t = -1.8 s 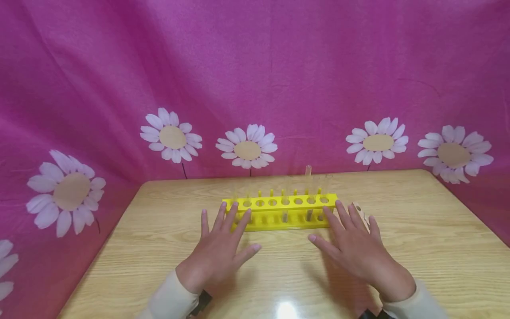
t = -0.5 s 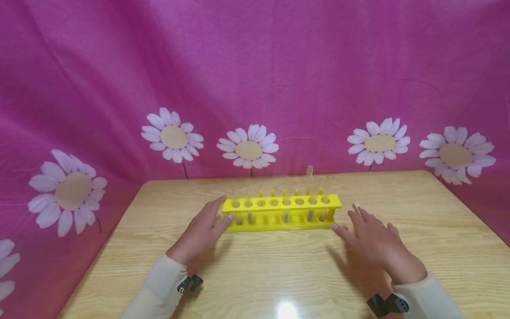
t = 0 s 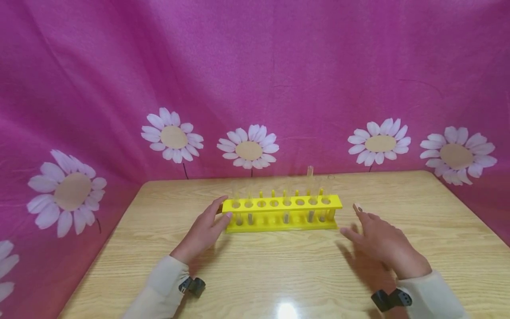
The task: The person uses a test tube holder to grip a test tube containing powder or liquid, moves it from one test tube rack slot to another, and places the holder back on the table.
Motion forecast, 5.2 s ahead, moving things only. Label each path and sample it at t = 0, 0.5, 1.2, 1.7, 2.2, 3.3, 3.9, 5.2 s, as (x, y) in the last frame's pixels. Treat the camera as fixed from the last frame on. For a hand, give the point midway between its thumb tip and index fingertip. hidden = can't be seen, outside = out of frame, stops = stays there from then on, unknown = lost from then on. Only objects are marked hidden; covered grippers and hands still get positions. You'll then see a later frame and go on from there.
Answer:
wooden test tube holder: (362, 213) (362, 213) (366, 221) (367, 221) (365, 220) (374, 191) (361, 180) (316, 180)
right hand: (346, 214) (356, 227) (363, 232) (368, 231) (372, 229) (376, 199) (365, 190) (325, 189)

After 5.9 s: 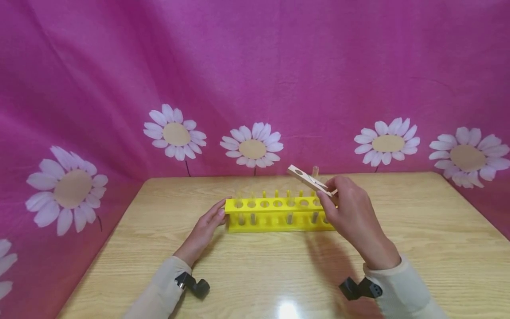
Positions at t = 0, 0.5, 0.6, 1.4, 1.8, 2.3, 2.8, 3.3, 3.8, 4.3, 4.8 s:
wooden test tube holder: (314, 183) (314, 184) (314, 184) (313, 184) (311, 185) (310, 187) (309, 190) (307, 198) (308, 202) stops
right hand: (321, 192) (321, 193) (321, 193) (322, 193) (320, 195) (319, 196) (319, 199) (318, 204) (317, 208) stops

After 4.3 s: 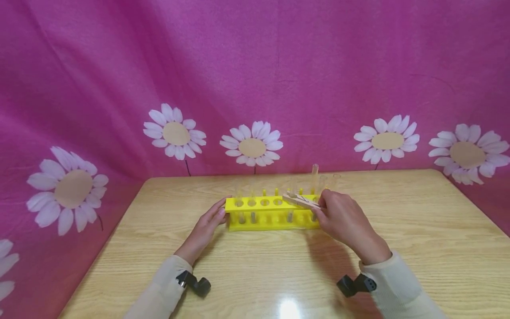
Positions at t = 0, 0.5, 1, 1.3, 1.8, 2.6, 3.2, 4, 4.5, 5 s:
wooden test tube holder: (308, 203) (308, 203) (308, 203) (308, 204) (308, 204) (309, 200) (309, 198) (312, 192) (315, 189) (320, 186)
glass test tube with gray powder: (291, 200) (291, 200) (291, 200) (291, 200) (291, 200) (293, 197) (294, 193) (296, 184) (298, 182) (303, 178)
right hand: (317, 208) (318, 209) (317, 209) (317, 209) (317, 209) (318, 207) (318, 204) (321, 199) (323, 198) (329, 195)

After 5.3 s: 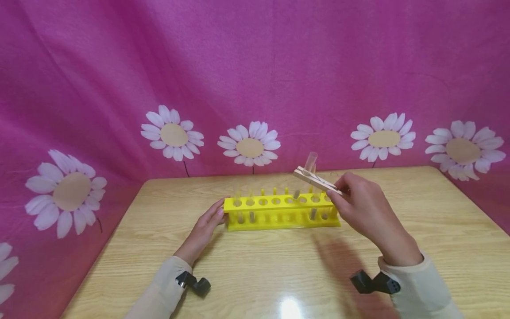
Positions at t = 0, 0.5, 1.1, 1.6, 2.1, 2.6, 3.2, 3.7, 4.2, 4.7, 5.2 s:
wooden test tube holder: (322, 183) (327, 183) (325, 186) (323, 189) (321, 191) (319, 193) (318, 195) (318, 197) stops
glass test tube with gray powder: (304, 175) (310, 177) (309, 180) (307, 181) (306, 185) (304, 188) (303, 191) (303, 194) stops
right hand: (331, 192) (336, 192) (335, 195) (333, 196) (331, 199) (330, 200) (328, 202) (327, 203) stops

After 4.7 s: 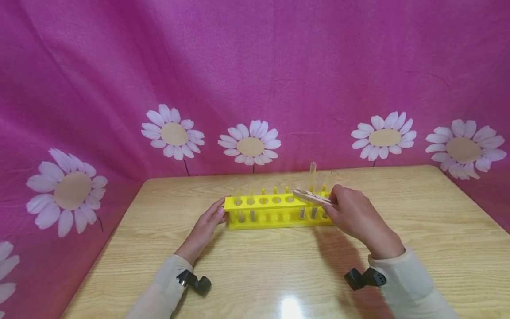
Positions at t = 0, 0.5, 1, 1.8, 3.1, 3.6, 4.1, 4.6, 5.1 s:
wooden test tube holder: (317, 199) (317, 199) (316, 200) (316, 200) (315, 196) (316, 193) (316, 188) (318, 183) (318, 180)
right hand: (326, 205) (326, 205) (325, 206) (325, 206) (327, 202) (327, 200) (327, 196) (327, 193) (328, 191)

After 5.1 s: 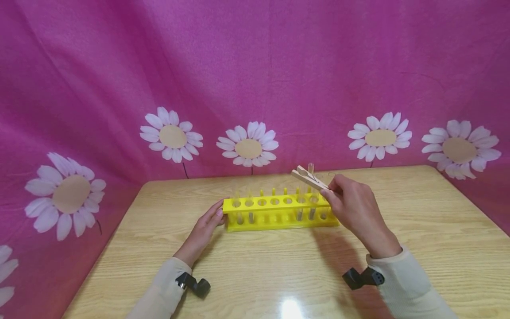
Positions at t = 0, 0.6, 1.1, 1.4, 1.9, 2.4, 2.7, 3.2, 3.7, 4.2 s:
wooden test tube holder: (316, 181) (318, 177) (323, 174) (326, 175) (333, 172) (350, 167) (355, 167) (360, 172) (362, 180) (362, 187)
right hand: (325, 192) (327, 189) (332, 187) (334, 185) (342, 182) (359, 177) (364, 176) (369, 180) (369, 186) (367, 194)

